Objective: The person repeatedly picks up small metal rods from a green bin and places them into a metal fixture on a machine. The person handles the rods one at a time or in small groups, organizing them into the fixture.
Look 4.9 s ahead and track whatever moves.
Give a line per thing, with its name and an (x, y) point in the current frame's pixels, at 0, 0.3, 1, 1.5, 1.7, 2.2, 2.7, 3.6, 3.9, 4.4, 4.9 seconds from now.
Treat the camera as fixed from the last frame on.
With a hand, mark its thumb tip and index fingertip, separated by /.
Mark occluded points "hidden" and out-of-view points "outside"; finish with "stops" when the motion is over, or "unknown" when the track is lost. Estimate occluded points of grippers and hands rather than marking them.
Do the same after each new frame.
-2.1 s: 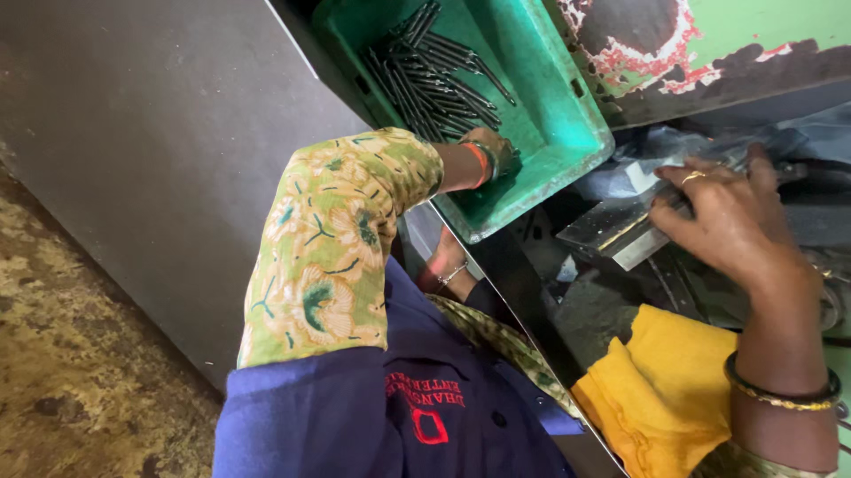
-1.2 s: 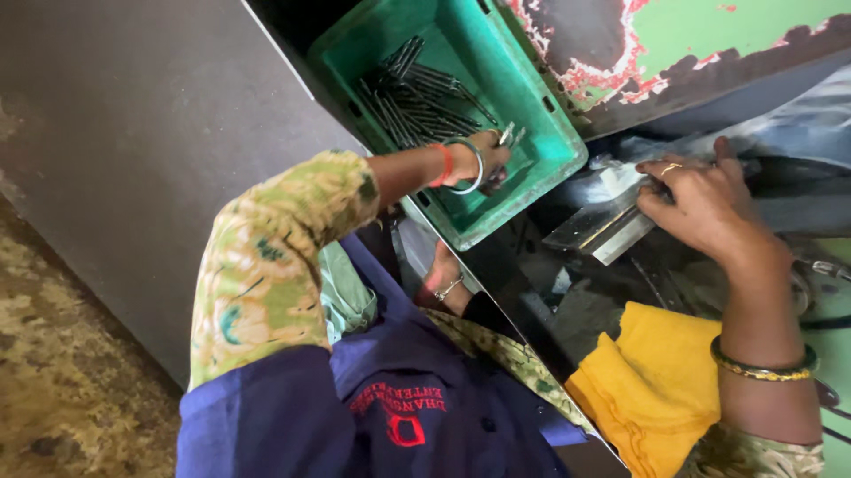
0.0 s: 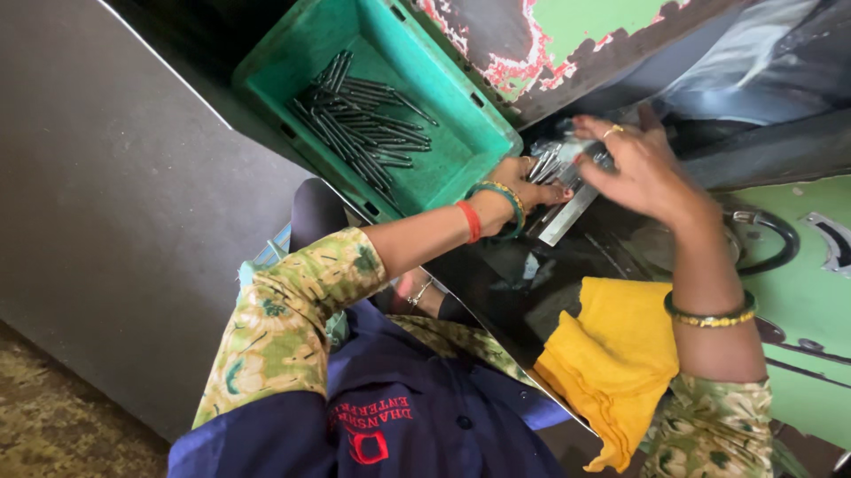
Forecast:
first bunch of metal rods: (544, 167) (510, 142) (452, 163) (509, 185) (527, 182) (544, 163) (512, 167) (539, 173) (547, 162) (515, 158) (506, 155)
left hand: (569, 195)/(554, 188) (512, 148)/(525, 161) (456, 150)/(477, 153) (519, 192)/(526, 185) (545, 204)/(541, 194) (563, 179)/(556, 170) (529, 171)/(519, 186) (567, 195)/(552, 189) (567, 179)/(565, 176) (535, 158)/(526, 157) (512, 171)/(517, 164)
right hand: (579, 162)/(578, 117) (553, 207)/(579, 121) (570, 183)/(585, 121) (578, 173)/(584, 122) (579, 168)/(582, 142) (553, 208)/(585, 109) (556, 194)/(581, 112) (584, 162)/(576, 116) (561, 201)/(571, 107) (557, 196)/(580, 114) (568, 178)/(582, 112)

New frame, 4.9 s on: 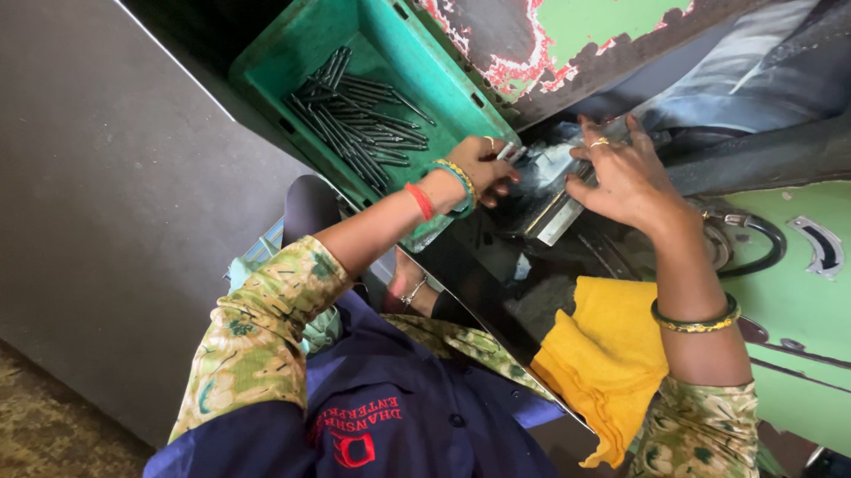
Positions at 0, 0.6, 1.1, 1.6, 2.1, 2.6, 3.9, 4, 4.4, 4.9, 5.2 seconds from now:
first bunch of metal rods: (508, 155) (543, 173) (551, 165) (541, 158) (528, 203) hidden hidden hidden hidden hidden hidden
left hand: (513, 171)/(518, 164) (565, 192)/(552, 183) (565, 180)/(563, 164) (553, 155)/(558, 148) (527, 207)/(536, 191) (534, 237)/(545, 215) (374, 118)/(366, 84) (380, 105)/(368, 74) (387, 89)/(383, 68) (371, 87)/(376, 60) (367, 103)/(377, 80)
right hand: (569, 180)/(585, 115) (581, 169)/(584, 116) (565, 181)/(583, 104) (556, 203)/(584, 121) (574, 184)/(575, 132) (588, 172)/(583, 139) (561, 200)/(571, 139) (563, 197)/(574, 131) (566, 197)/(575, 136) (566, 193)/(581, 134) (564, 190)/(577, 134)

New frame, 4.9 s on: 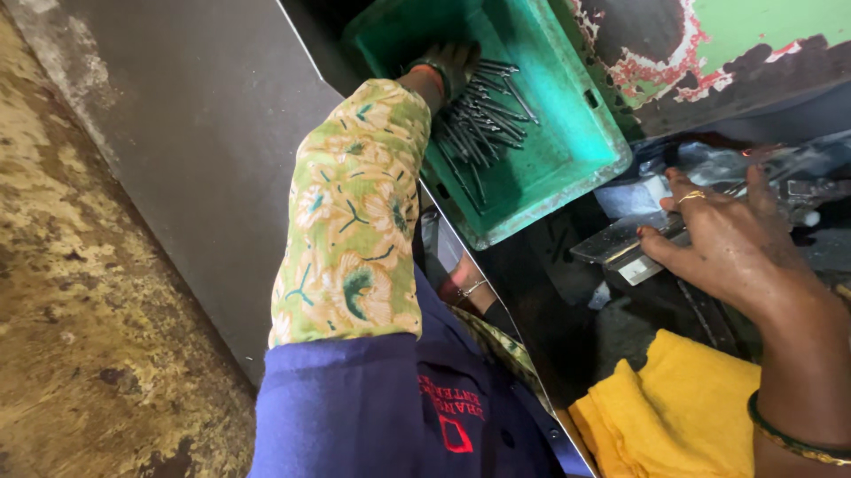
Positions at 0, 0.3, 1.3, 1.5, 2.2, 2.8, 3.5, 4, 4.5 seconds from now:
second bunch of metal rods: (465, 77) (473, 80) (507, 89) (517, 99) (531, 152) (537, 170) (607, 215) (635, 203) (563, 173)
left hand: (467, 73)/(480, 46) (459, 88)/(476, 67) (496, 123)/(487, 108) (509, 129)/(503, 114) (540, 124)/(543, 127) (557, 160)/(560, 157) (638, 230)/(629, 227) (657, 233)/(630, 221) (588, 151)/(587, 163)
right hand: (650, 236)/(689, 173) (648, 233)/(683, 171) (654, 219)/(670, 177) (658, 217)/(673, 176) (650, 215)/(665, 171) (655, 223)/(662, 190) (681, 202)/(672, 181) (684, 193)/(682, 158) (629, 243)/(708, 145)

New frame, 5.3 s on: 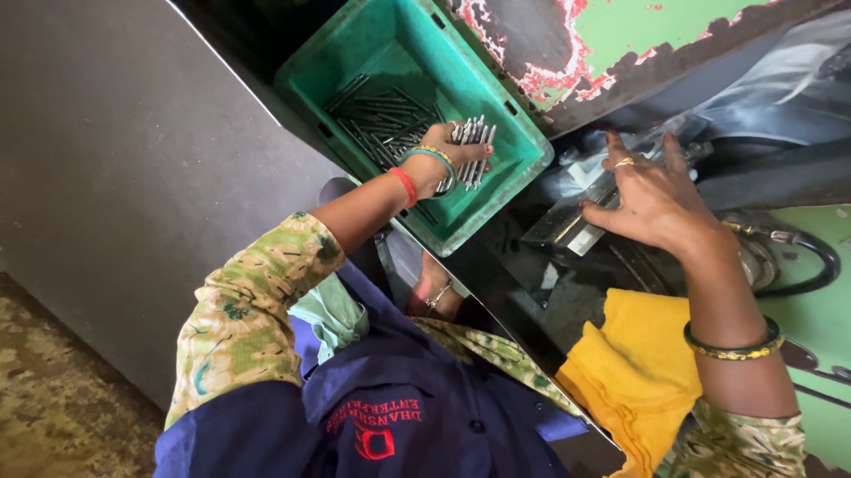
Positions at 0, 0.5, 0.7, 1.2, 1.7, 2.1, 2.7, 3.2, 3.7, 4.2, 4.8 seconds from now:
second bunch of metal rods: (471, 150) (470, 133) (466, 152) (484, 155) (540, 195) (562, 197) (499, 139) (476, 154) (492, 154) (535, 197) (568, 175)
left hand: (490, 149)/(486, 142) (489, 150)/(475, 142) (488, 143)/(483, 147) (502, 143)/(499, 146) (564, 198)/(558, 196) (585, 211)/(574, 203) (525, 135)/(515, 136) (494, 157)/(490, 151) (502, 151)/(511, 142) (550, 207)/(547, 191) (584, 203)/(573, 187)
right hand: (587, 212)/(619, 131) (586, 213)/(619, 134) (587, 211)/(617, 134) (589, 205)/(612, 152) (602, 185)/(612, 135) (605, 174)/(608, 128) (573, 215)/(616, 127) (587, 202)/(617, 126) (596, 192)/(608, 157) (601, 183)/(605, 161) (566, 233)/(612, 126)

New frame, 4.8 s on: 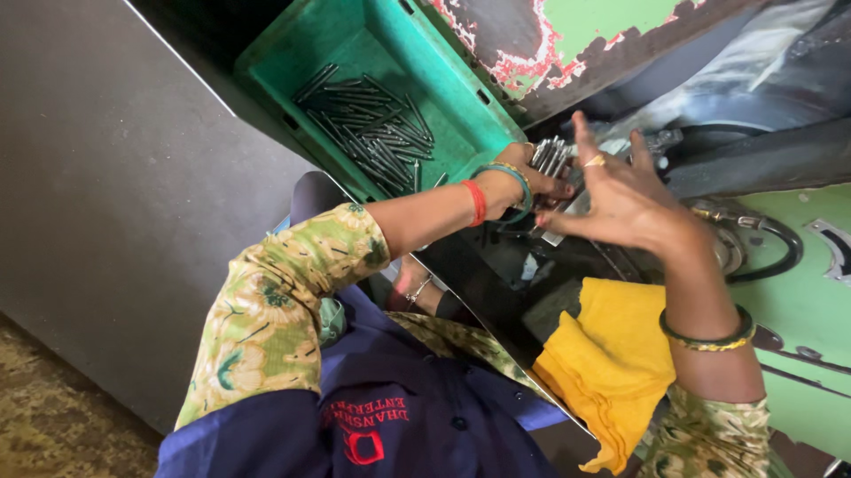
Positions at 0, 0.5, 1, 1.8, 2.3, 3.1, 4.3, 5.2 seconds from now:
second bunch of metal rods: (549, 163) (522, 179) (521, 195) (553, 163) (521, 172) (528, 192) (537, 179) (533, 185)
left hand: (566, 192)/(555, 176) (535, 186)/(533, 176) (542, 213)/(540, 204) (569, 189)/(562, 172) (536, 175)/(536, 174) (555, 214)/(544, 208) (545, 181)/(549, 189) (560, 206)/(551, 195)
right hand: (548, 223)/(591, 113) (562, 197)/(600, 111) (578, 181)/(598, 114) (546, 225)/(588, 112) (563, 200)/(603, 112) (579, 178)/(596, 117) (561, 195)/(592, 113) (581, 171)/(582, 116)

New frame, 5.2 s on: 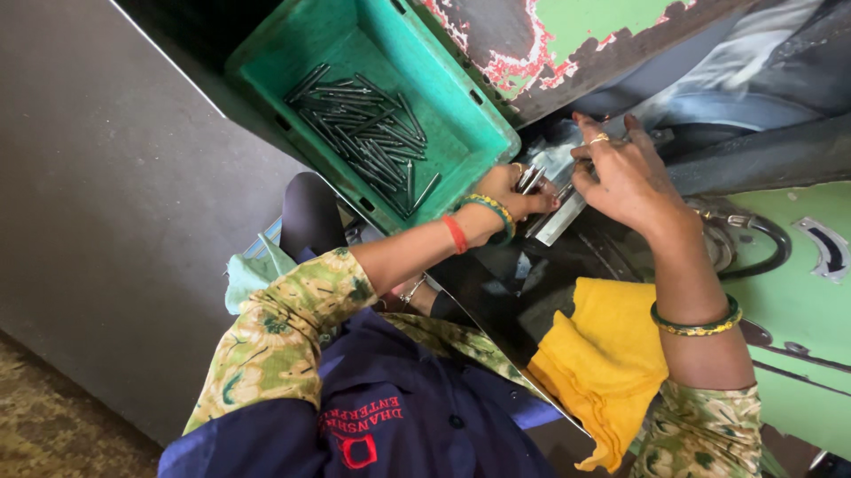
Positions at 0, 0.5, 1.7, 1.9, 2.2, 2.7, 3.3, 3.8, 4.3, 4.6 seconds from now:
second bunch of metal rods: (529, 183) (542, 159) (511, 206) (521, 222) (526, 205) (539, 169) hidden hidden hidden hidden
left hand: (556, 205)/(547, 194) (556, 160)/(546, 170) (537, 222)/(540, 198) (538, 238)/(554, 210) (547, 227)/(550, 206) (544, 182)/(554, 175) (546, 201)/(541, 182) (546, 242)/(573, 209) (547, 215)/(555, 194) (502, 175)/(516, 156)
right hand: (577, 170)/(578, 116) (544, 214)/(577, 107) (577, 178)/(584, 117) (583, 172)/(584, 119) (585, 168)/(586, 117) (558, 216)/(576, 122) (574, 189)/(580, 125) (580, 174)/(581, 123) (566, 215)/(572, 138) (559, 209)/(565, 142)

